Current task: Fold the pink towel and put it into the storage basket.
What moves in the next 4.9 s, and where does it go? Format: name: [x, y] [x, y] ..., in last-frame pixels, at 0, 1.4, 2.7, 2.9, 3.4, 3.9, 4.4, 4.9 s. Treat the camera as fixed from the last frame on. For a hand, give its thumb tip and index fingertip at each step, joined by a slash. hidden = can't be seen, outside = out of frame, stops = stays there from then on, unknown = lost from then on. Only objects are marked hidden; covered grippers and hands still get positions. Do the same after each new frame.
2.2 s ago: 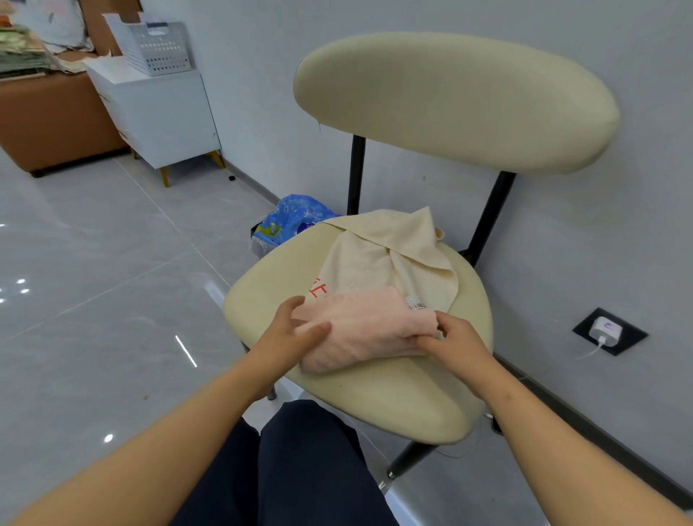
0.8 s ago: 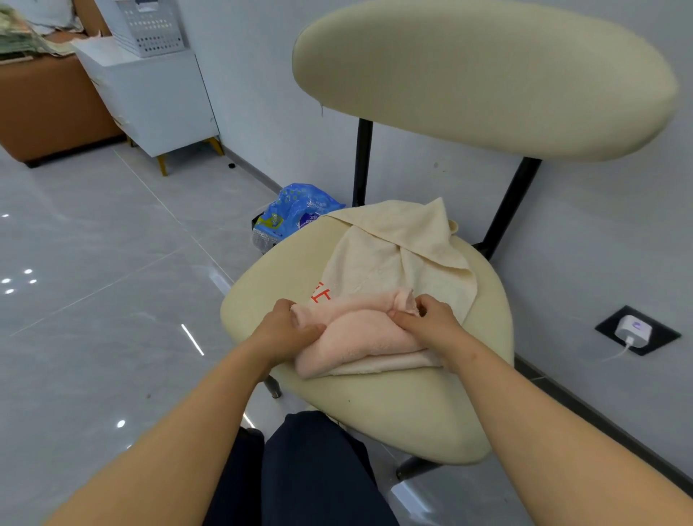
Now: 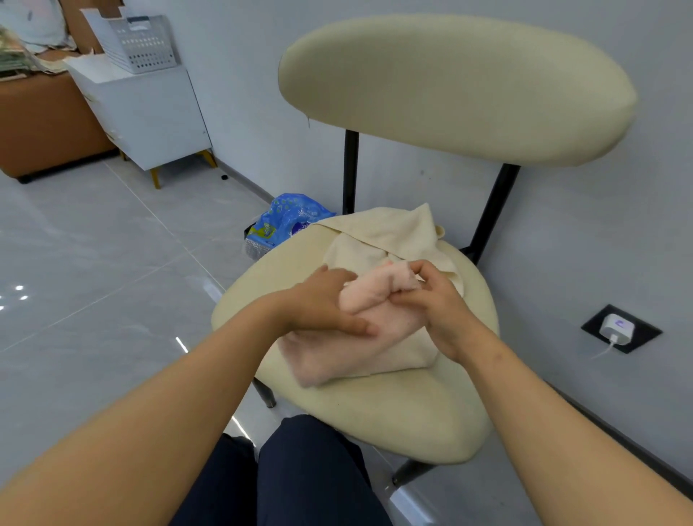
pink towel: [357, 328] [264, 210] outside outside outside outside [126, 14] [136, 36]
left hand: [382, 332]/[363, 282] [247, 212]/[263, 191] outside outside outside outside [120, 17]/[135, 16] [130, 36]/[146, 39]
right hand: [386, 294]/[397, 281] [280, 215]/[281, 189] outside outside outside outside [128, 9]/[138, 16] [133, 26]/[147, 39]

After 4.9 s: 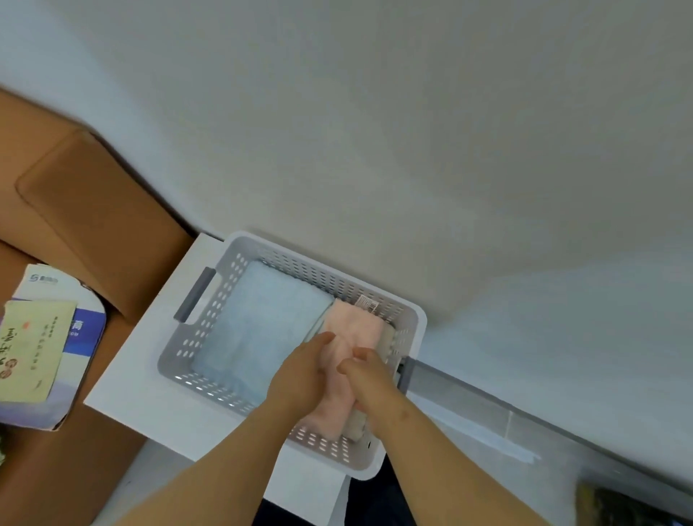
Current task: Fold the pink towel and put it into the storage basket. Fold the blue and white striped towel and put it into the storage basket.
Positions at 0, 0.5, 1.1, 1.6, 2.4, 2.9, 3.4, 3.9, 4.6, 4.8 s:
pink towel: [341, 367] [345, 366] [345, 384] [345, 384] hidden hidden hidden hidden hidden hidden
left hand: [317, 365]/[329, 329] [317, 361]/[324, 326] [347, 359]/[362, 336] outside outside outside outside outside outside outside
right hand: [343, 364]/[352, 345] [351, 360]/[357, 339] [383, 380]/[386, 356] outside outside outside outside outside outside outside

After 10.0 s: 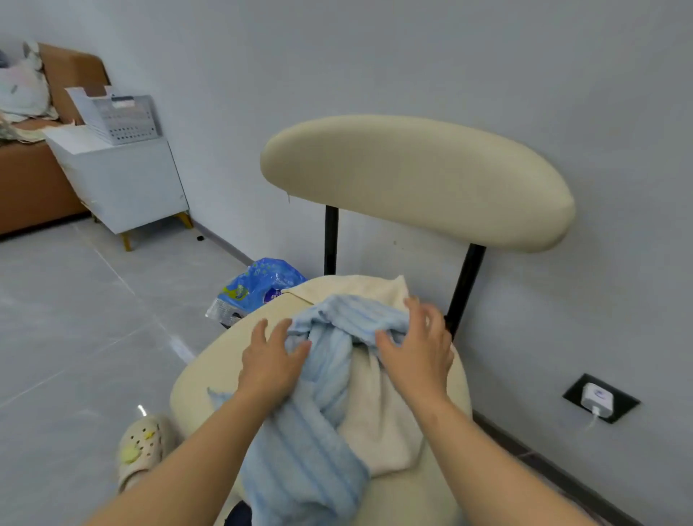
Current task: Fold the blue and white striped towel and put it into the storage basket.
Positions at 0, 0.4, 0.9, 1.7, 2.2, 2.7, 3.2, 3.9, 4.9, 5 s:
blue and white striped towel: [316, 401] [320, 412] [330, 420] [324, 399] [355, 344] [346, 347] [337, 388] [327, 413] [343, 433] [342, 429]
left hand: [305, 337]/[286, 313] [311, 371]/[312, 352] [338, 348]/[322, 311] [328, 331]/[339, 321] [298, 263]/[301, 264] [289, 276]/[297, 274] [297, 362]/[283, 358] [273, 419]/[262, 430] [277, 410]/[262, 441] [287, 422]/[271, 409]
right hand: [380, 328]/[405, 299] [350, 416]/[334, 422] [371, 359]/[371, 343] [413, 339]/[407, 341] [457, 249]/[461, 237] [408, 276]/[414, 256] [383, 389]/[391, 390] [320, 491]/[328, 495] [405, 438]/[422, 427] [389, 449]/[411, 420]

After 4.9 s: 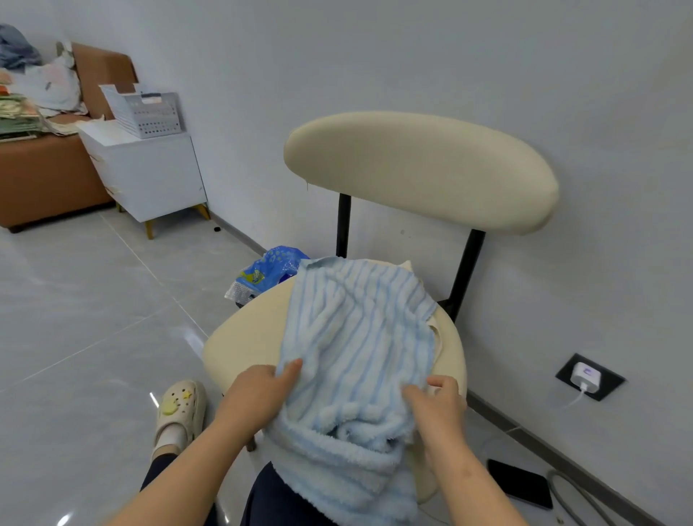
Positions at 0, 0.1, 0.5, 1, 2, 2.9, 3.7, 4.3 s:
blue and white striped towel: [352, 382] [351, 381] [359, 392] [363, 382] [360, 381] [358, 394] [367, 384] [365, 374]
left hand: [297, 359]/[284, 385] [305, 370]/[290, 361] [321, 404]/[303, 420] [325, 312]/[329, 316] [319, 335]/[320, 322] [274, 382]/[295, 386] [342, 412]/[346, 425] [280, 354]/[290, 357]
right hand: [405, 389]/[420, 382] [391, 398]/[411, 378] [418, 407]/[412, 414] [431, 315]/[428, 311] [423, 334]/[422, 319] [424, 418]/[416, 411] [396, 383]/[388, 381] [429, 368]/[420, 375]

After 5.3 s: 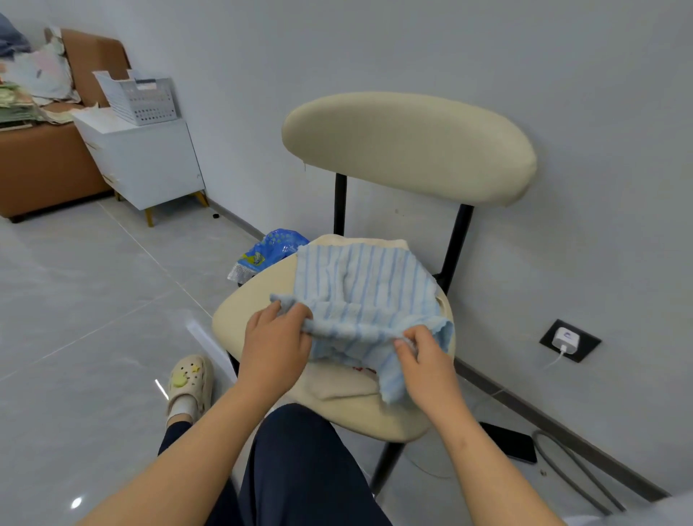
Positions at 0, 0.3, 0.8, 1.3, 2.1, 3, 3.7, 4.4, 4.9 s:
blue and white striped towel: [363, 312] [368, 330] [358, 324] [356, 301] [362, 306] [363, 310] [363, 315] [348, 341] [350, 343]
left hand: [300, 324]/[305, 316] [322, 308]/[309, 315] [296, 299]/[302, 297] [295, 215]/[295, 226] [296, 329]/[284, 332] [269, 335]/[267, 337] [278, 340]/[272, 339] [222, 357]/[218, 352] [302, 296]/[303, 300]
right hand: [396, 335]/[399, 346] [386, 346]/[400, 351] [414, 307]/[416, 315] [422, 228]/[426, 228] [435, 352]/[437, 358] [439, 361]/[443, 365] [442, 359]/[443, 356] [437, 394]/[434, 383] [401, 305]/[397, 310]

